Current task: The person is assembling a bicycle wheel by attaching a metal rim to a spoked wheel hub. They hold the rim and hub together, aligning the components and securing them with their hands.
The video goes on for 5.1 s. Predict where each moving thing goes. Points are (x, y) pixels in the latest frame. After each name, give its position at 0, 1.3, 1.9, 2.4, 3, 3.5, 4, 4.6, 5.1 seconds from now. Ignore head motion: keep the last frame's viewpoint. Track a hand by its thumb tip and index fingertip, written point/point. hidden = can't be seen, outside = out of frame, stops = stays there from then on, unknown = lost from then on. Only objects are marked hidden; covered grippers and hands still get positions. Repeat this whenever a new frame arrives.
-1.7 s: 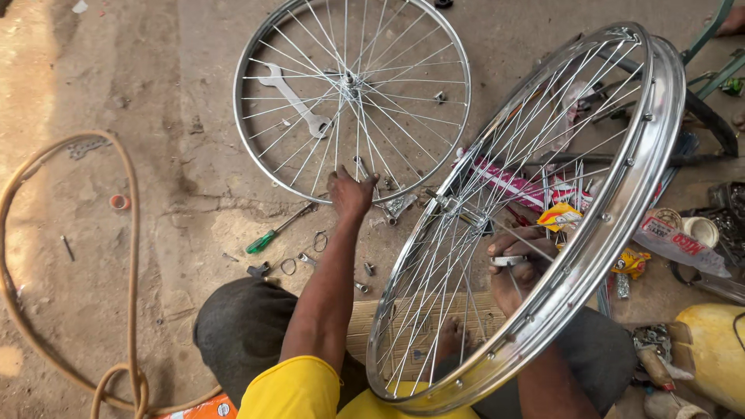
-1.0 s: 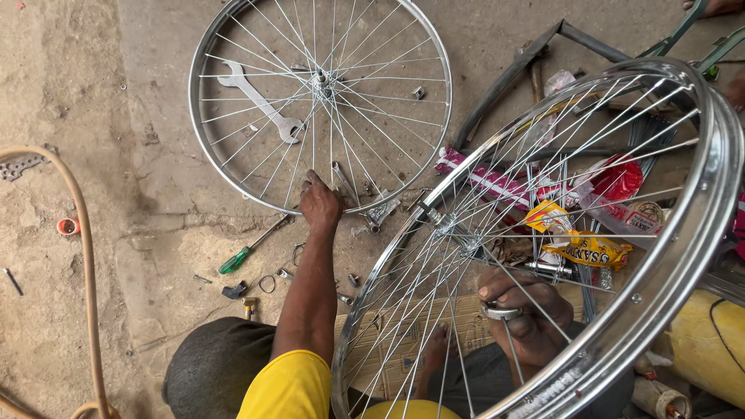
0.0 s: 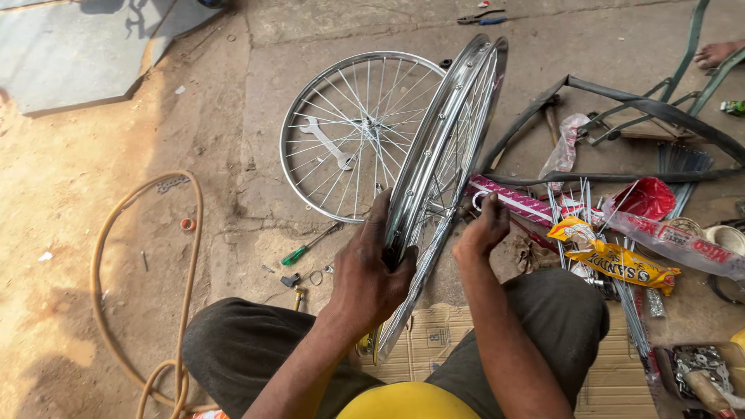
chrome spoked bicycle wheel: (440, 192) (164, 223) (168, 256) stops
chrome spoked bicycle wheel: (364, 134) (364, 134) (364, 134) (356, 114) (378, 92) (481, 184) (461, 200) (424, 225) (398, 221)
small round metal spoke key: (481, 201) (406, 197) (403, 191) (407, 184) (494, 145) (497, 157) (500, 168) hidden hidden
left hand: (411, 252)/(381, 188) (183, 229)/(179, 234) (309, 204)/(293, 204) (320, 170)/(312, 176) (371, 138)/(340, 132) (464, 305)/(440, 240) (445, 339)/(421, 290) (414, 298)/(415, 262) (370, 269)/(399, 268)
right hand: (492, 195)/(486, 200) (398, 192)/(397, 198) (398, 191)/(397, 194) (402, 187)/(401, 192) (500, 144)/(496, 144) (510, 157)/(501, 160) (508, 166)/(502, 166) (426, 266)/(426, 255) (393, 263)/(391, 251)

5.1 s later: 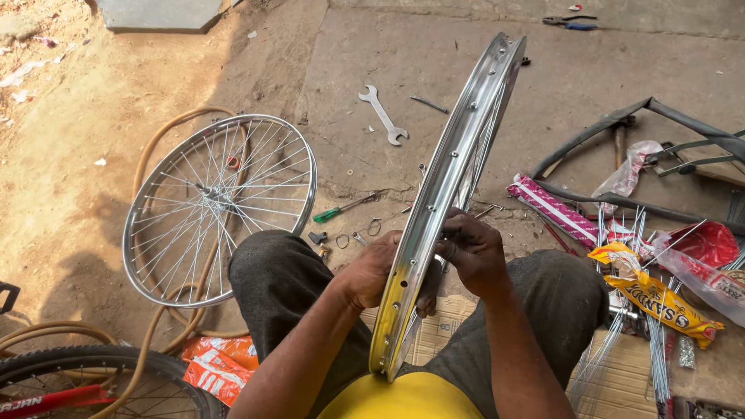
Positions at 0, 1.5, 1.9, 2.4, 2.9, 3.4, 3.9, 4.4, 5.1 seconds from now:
chrome spoked bicycle wheel: (447, 207) (445, 209) (438, 193) (438, 192) (435, 188) (442, 185) (459, 193) (500, 181) (495, 181)
left hand: (417, 246)/(444, 251) (459, 290)/(410, 210) (445, 283)/(395, 207) (445, 285)/(399, 203) (440, 277)/(394, 200) (449, 290)/(405, 204) (473, 286)/(426, 203) (502, 254)/(486, 179) (510, 240)/(488, 157)
right hand: (436, 246)/(436, 234) (418, 260)/(417, 236) (416, 256)/(416, 216) (423, 250)/(421, 217) (421, 240)/(426, 206) (439, 262)/(439, 236) (444, 260)/(451, 241) (511, 194)/(520, 182) (511, 195)/(500, 183)

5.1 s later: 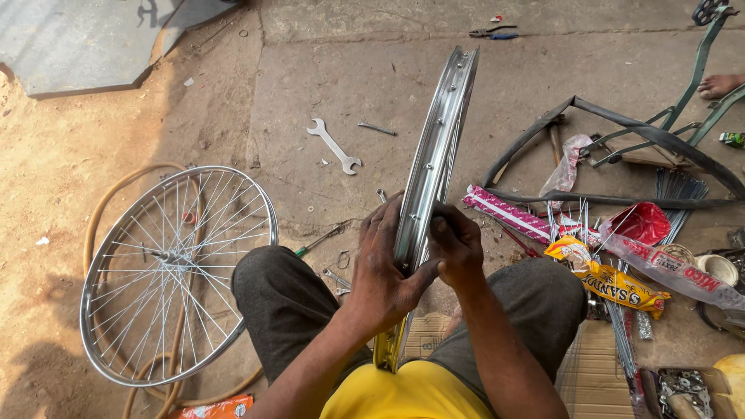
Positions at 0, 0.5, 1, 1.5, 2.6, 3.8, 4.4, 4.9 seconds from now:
chrome spoked bicycle wheel: (425, 207) (428, 258) (423, 289) (423, 273) (404, 262) (403, 259) (400, 252) (394, 251)
left hand: (435, 267)/(399, 197) (433, 344)/(404, 280) (431, 371)/(396, 315) (432, 345)/(399, 273) (413, 339)/(379, 258) (405, 332)/(370, 259) (402, 333)/(368, 258) (398, 330)/(364, 258)
right hand: (437, 220)/(427, 209) (437, 290)/(429, 274) (435, 305)/(424, 293) (432, 285)/(417, 277) (423, 281)/(411, 273) (402, 276)/(400, 260) (400, 294)/(400, 270) (398, 299)/(397, 262)

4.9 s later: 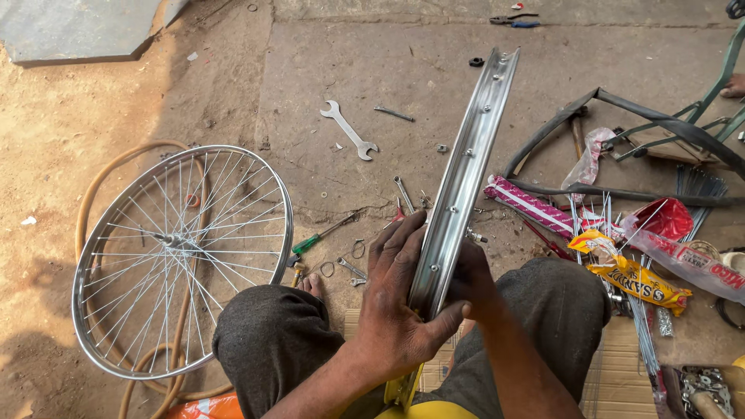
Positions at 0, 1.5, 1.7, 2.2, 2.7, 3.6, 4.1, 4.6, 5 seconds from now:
chrome spoked bicycle wheel: (449, 225) (436, 234) (439, 229) (444, 224) (458, 237) (456, 241) (465, 238) (460, 242) (457, 241)
left hand: (463, 310)/(428, 227) (441, 306)/(413, 228) (439, 313)/(414, 238) (454, 314)/(418, 229) (464, 327)/(434, 240) (467, 329)/(436, 243) (465, 337)/(442, 250) (466, 332)/(440, 246) (461, 331)/(434, 244)
right hand: (443, 280)/(441, 240) (458, 252)/(466, 240) (454, 238)/(457, 222) (448, 282)/(448, 257) (449, 292)/(456, 263) (444, 308)/(442, 272) (452, 293)/(448, 262) (451, 306)/(443, 281) (438, 304)/(434, 273)

